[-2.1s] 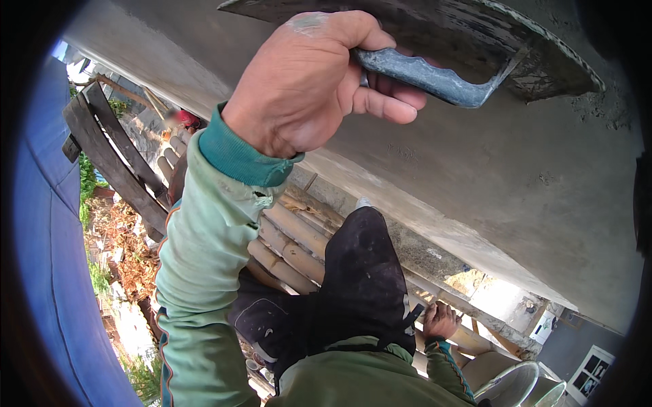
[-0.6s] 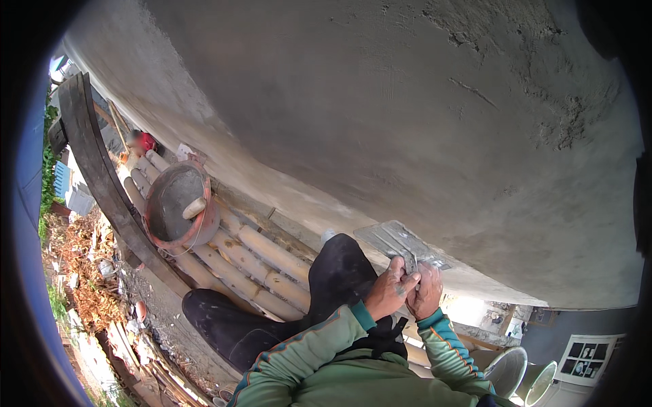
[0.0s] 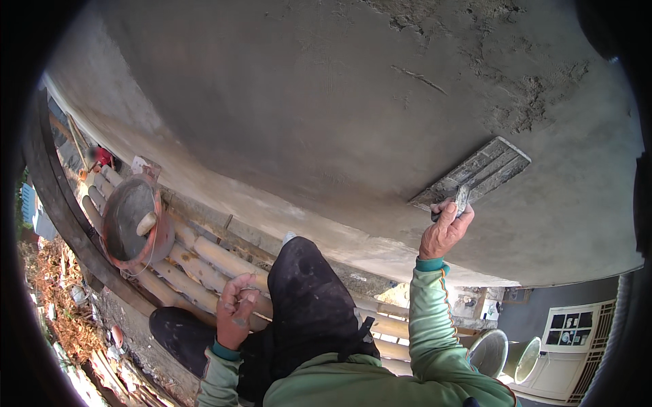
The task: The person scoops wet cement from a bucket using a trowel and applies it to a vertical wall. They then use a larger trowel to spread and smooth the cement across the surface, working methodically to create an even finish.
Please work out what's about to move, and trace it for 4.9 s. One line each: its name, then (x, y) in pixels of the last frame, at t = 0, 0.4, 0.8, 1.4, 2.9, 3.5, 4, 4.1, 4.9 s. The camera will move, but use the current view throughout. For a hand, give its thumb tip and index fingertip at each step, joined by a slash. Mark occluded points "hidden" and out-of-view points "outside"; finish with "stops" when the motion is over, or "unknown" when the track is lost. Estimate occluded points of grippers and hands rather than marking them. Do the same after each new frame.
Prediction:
rectangular steel finishing trowel: (471, 179) (539, 227) (491, 167) (400, 243) (407, 164) (322, 197) (421, 173) (400, 168) (352, 183)
left hand: (251, 296)/(246, 277) (157, 297)/(154, 285) (169, 294)/(168, 286) (157, 296)/(155, 287) (155, 298)/(153, 292) (156, 296)/(153, 290) (151, 298)/(148, 290) (151, 299)/(148, 291) (154, 293)/(150, 286)
right hand: (453, 206)/(455, 201) (540, 240)/(538, 233) (502, 201)/(515, 177) (401, 255)/(401, 239) (399, 190)/(405, 199) (312, 212)/(323, 205) (414, 208)/(408, 208) (399, 201)/(396, 203) (356, 207)/(359, 192)

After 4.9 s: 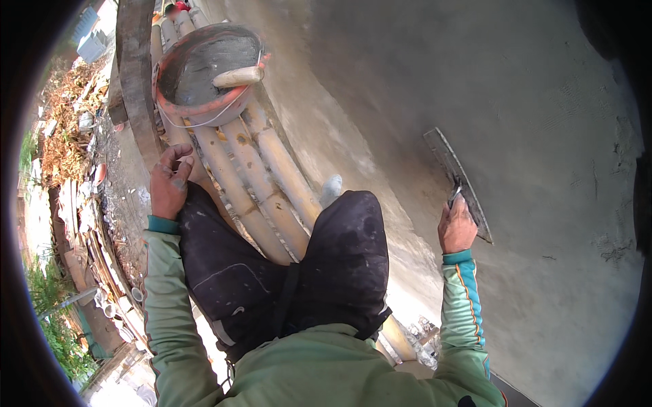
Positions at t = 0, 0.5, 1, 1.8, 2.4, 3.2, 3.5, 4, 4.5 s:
rectangular steel finishing trowel: (458, 185) (436, 210) (491, 160) (424, 209) (565, 187) (559, 308) (542, 268) (576, 321) (537, 235)
right hand: (447, 207)/(458, 196) (428, 229)/(437, 225) (461, 178)/(467, 179) (415, 218)/(422, 214) (527, 218)/(532, 215) (548, 310)/(536, 304) (530, 276)/(519, 277) (572, 333)/(564, 332) (529, 256)/(530, 263)

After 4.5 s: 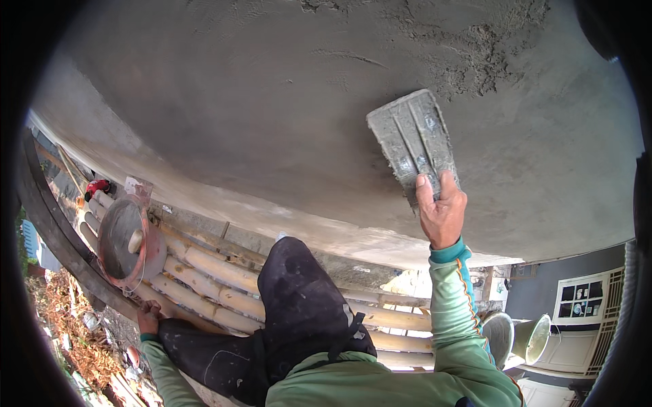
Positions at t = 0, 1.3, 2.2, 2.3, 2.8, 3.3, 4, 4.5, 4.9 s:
rectangular steel finishing trowel: (416, 150) (471, 161) (413, 124) (349, 134) (446, 171) (417, 190) (399, 211) (399, 225) (409, 222)
right hand: (426, 174)/(437, 178) (451, 177)/(443, 185) (394, 153)/(393, 164) (346, 163)/(356, 172) (432, 193)/(426, 201) (401, 207)/(400, 215) (395, 221)/(396, 226) (394, 232)/(395, 234) (399, 231)/(399, 235)

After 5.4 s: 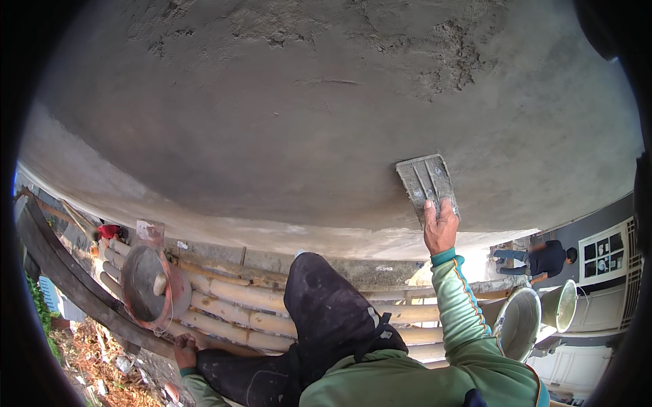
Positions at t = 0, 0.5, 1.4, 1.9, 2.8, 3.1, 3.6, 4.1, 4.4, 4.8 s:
rectangular steel finishing trowel: (429, 190) (423, 200) (399, 210) (379, 188) (413, 183) (423, 187) (438, 166) (438, 162) (406, 233) (456, 183)
left hand: (192, 337)/(190, 337) (193, 336)/(192, 336) (192, 337)/(190, 337) (192, 339)/(190, 338) (193, 338)/(190, 338) (193, 336)/(191, 337) (195, 341)/(194, 338) (209, 317)/(208, 312) (223, 285)/(223, 281) (205, 302)/(208, 299)
right hand: (429, 204)/(436, 210) (423, 211)/(430, 216) (399, 221)/(405, 225) (376, 216)/(380, 221) (408, 205)/(411, 211) (418, 212)/(420, 218) (432, 198)/(434, 205) (432, 196)/(435, 204) (400, 246)/(405, 248) (452, 237)/(442, 228)

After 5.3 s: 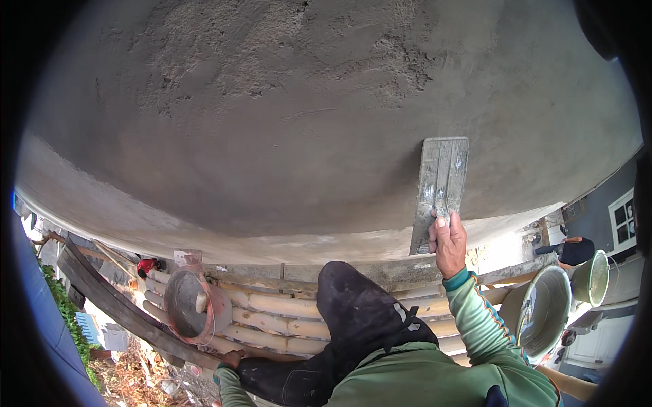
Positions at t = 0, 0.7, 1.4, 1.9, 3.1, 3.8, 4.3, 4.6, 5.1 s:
rectangular steel finishing trowel: (440, 194) (426, 216) (456, 240) (618, 302) (427, 220) (426, 210) (369, 201) (411, 164) (336, 193)
left hand: (241, 357)/(244, 352) (245, 352)/(247, 350) (246, 354)/(248, 354) (265, 349)/(266, 349) (249, 351)/(252, 351) (246, 353)/(249, 352) (244, 347)/(244, 349) (244, 354)/(239, 354) (243, 352)/(243, 351)
right hand: (441, 217)/(432, 215) (421, 233)/(423, 239) (465, 258)/(476, 262) (594, 304)/(599, 297) (428, 233)/(427, 238) (430, 225)/(431, 231) (373, 212)/(383, 211) (413, 193)/(417, 196) (343, 210)/(353, 204)

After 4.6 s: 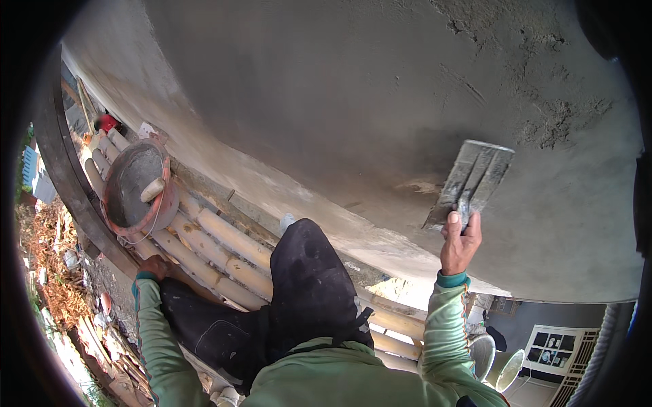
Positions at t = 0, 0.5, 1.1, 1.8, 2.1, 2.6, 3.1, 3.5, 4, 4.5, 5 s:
rectangular steel finishing trowel: (470, 187) (375, 161) (449, 176) (486, 188) (410, 195) (452, 199) (488, 222) (376, 222) (439, 175) (382, 187) (356, 182)
right hand: (456, 212)/(453, 216) (372, 182)/(384, 182) (443, 199)/(451, 207) (474, 208)/(472, 216) (412, 215)/(419, 220) (441, 212)/(436, 220) (478, 231)/(471, 233) (378, 236)/(385, 238) (428, 195)/(422, 202) (370, 219)/(377, 214) (351, 202)/(361, 189)

